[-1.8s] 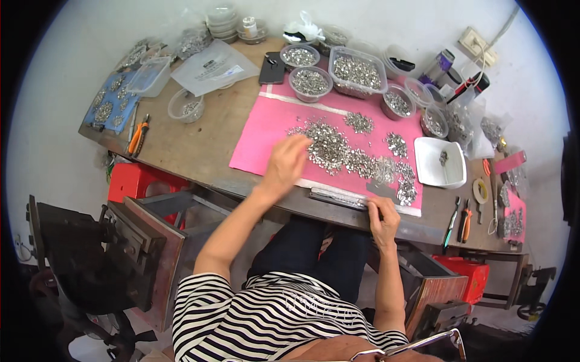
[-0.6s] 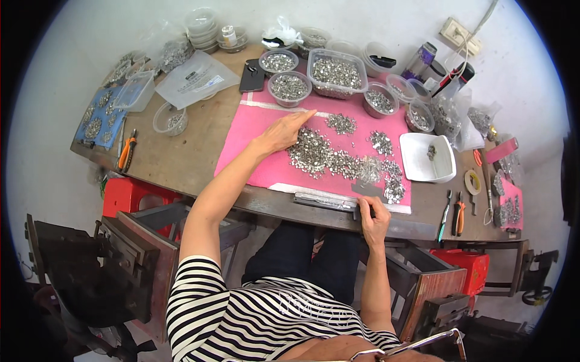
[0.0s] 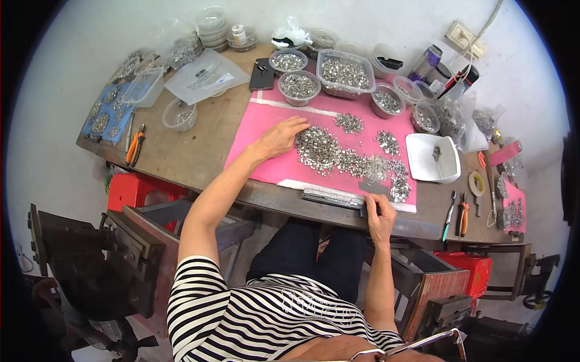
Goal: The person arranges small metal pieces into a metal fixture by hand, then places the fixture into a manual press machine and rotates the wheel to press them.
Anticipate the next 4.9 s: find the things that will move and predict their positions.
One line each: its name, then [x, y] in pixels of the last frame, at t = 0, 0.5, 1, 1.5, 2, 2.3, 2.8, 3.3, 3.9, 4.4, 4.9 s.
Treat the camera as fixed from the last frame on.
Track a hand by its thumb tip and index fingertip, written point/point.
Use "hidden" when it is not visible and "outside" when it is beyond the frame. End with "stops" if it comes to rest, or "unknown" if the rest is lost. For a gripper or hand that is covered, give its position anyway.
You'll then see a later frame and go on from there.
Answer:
left hand: [291, 132]/[307, 119] [275, 142]/[285, 125] [285, 139]/[297, 122] [291, 143]/[298, 131] [293, 141]/[297, 133] [293, 138]/[295, 133] [292, 135]/[294, 133] [327, 175]/[334, 171] [302, 163]/[310, 157] [288, 156]/[295, 145] [263, 158]/[270, 144]
right hand: [370, 197]/[369, 197] [370, 197]/[369, 197] [370, 198]/[370, 197] [370, 197]/[370, 197] [369, 198]/[370, 197] [369, 198]/[369, 197] [367, 198]/[368, 197] [377, 202]/[378, 197] [343, 187]/[343, 182] [350, 181]/[353, 178] [347, 182]/[350, 179]

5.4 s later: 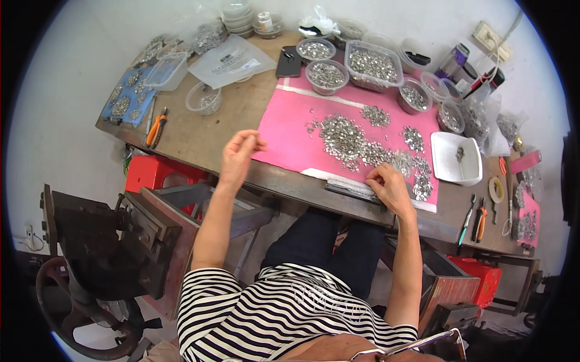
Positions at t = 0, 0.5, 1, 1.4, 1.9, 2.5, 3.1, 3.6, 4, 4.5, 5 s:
left hand: [251, 136]/[258, 133] [287, 142]/[295, 144] [310, 138]/[309, 133] [313, 143]/[310, 141] [312, 152]/[312, 148] [307, 145]/[304, 143] [319, 161]/[318, 157] [351, 189]/[349, 186] [351, 192]/[350, 188] [342, 165]/[338, 162] [345, 166]/[343, 163]
right hand: [369, 181]/[372, 178] [368, 182]/[372, 178] [370, 177]/[373, 177] [359, 190]/[362, 188] [358, 190]/[361, 189] [361, 188]/[362, 185] [359, 172]/[361, 171] [361, 193]/[364, 190] [360, 196]/[362, 193] [357, 167]/[361, 165] [363, 179]/[367, 176]

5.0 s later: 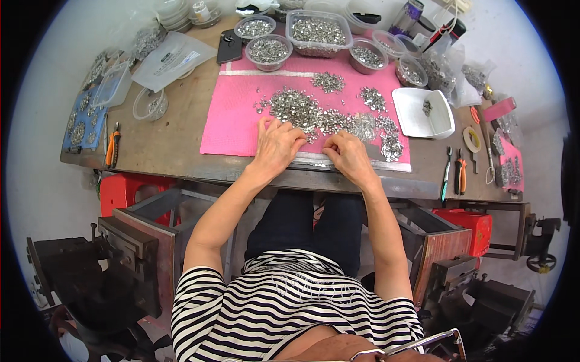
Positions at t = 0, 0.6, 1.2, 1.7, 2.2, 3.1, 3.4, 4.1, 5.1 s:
long dark metal fixture: [318, 165] [324, 165] [327, 166] [331, 166] [319, 166] stops
left hand: [303, 140]/[301, 138] [318, 159]/[315, 157] [325, 163]/[323, 159] [324, 165]/[322, 162] [314, 163]/[315, 156] [302, 140]/[299, 136] [307, 140]/[306, 136] [291, 144]/[287, 144] [285, 143]/[281, 142]
right hand: [325, 150]/[330, 146] [334, 166]/[337, 163] [335, 166]/[337, 159] [341, 158]/[342, 153] [317, 137]/[318, 135] [323, 143]/[326, 143] [324, 146]/[326, 143] [336, 165]/[338, 162] [352, 160]/[350, 157]

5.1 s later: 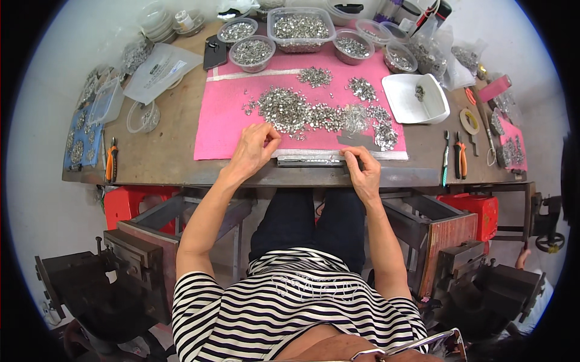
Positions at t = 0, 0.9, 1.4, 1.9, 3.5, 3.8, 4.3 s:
long dark metal fixture: [312, 161] [328, 160] [335, 161] [322, 162] [466, 268] [469, 277] [473, 275]
left hand: [278, 142]/[273, 141] [322, 157]/[322, 154] [326, 161]/[326, 157] [306, 167]/[303, 141] [466, 250]/[472, 250] [442, 277]/[464, 259] [435, 280]/[463, 260]
right hand: [346, 153]/[344, 150] [345, 151]/[343, 149] [345, 152]/[343, 150] [348, 168]/[351, 146] [439, 257]/[445, 275] outside outside

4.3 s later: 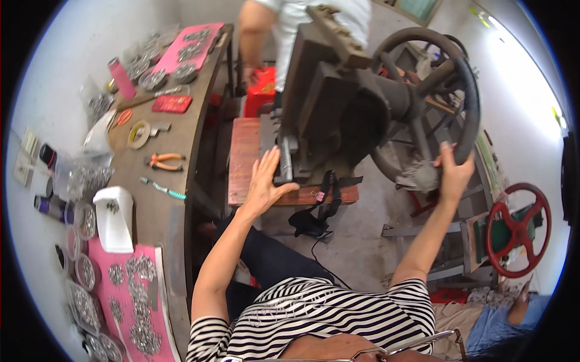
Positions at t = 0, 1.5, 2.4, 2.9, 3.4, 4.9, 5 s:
long dark metal fixture: [286, 159] [286, 159] [235, 195] [179, 315] [173, 316] [177, 331] [176, 331]
large dark press handwheel: [424, 107] [427, 110] [411, 116] hidden hidden hidden hidden
short strip of joined metal links: hidden hidden hidden hidden hidden [138, 258] [115, 245]
left hand: [297, 188]/[278, 149] [274, 141]/[272, 125] [234, 204]/[224, 195] [187, 319]/[176, 320] [182, 318]/[172, 317] [185, 319]/[166, 326] [184, 319]/[167, 326]
right hand: [445, 141]/[453, 144] [470, 109]/[482, 99] [266, 195]/[258, 163] [185, 285]/[172, 287] [184, 301]/[160, 295] [138, 266]/[132, 267] [134, 249]/[128, 247]

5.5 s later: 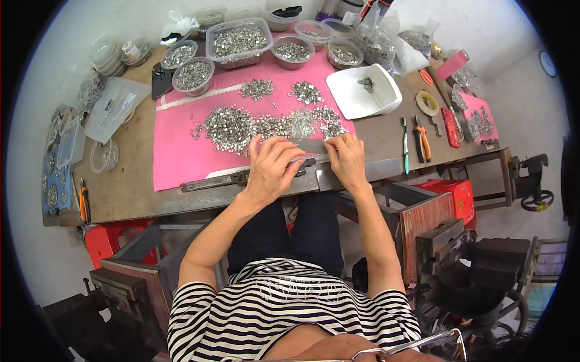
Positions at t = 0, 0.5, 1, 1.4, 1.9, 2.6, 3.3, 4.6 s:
long dark metal fixture: [246, 178] [267, 174] [268, 173] [267, 172] [264, 175] [271, 171] [271, 173] [248, 176]
left hand: [298, 163]/[298, 152] [263, 171]/[265, 167] [265, 170]/[266, 166] [268, 172]/[268, 162] [262, 175]/[256, 155] [267, 176]/[269, 168] [266, 175]/[268, 169] [238, 174]/[234, 152]
right hand: [328, 146]/[329, 144] [328, 146]/[329, 143] [300, 165]/[301, 162] [300, 166]/[301, 162] [297, 167]/[298, 161] [320, 116]/[323, 114] [316, 151]/[316, 148] [283, 153]/[279, 148]

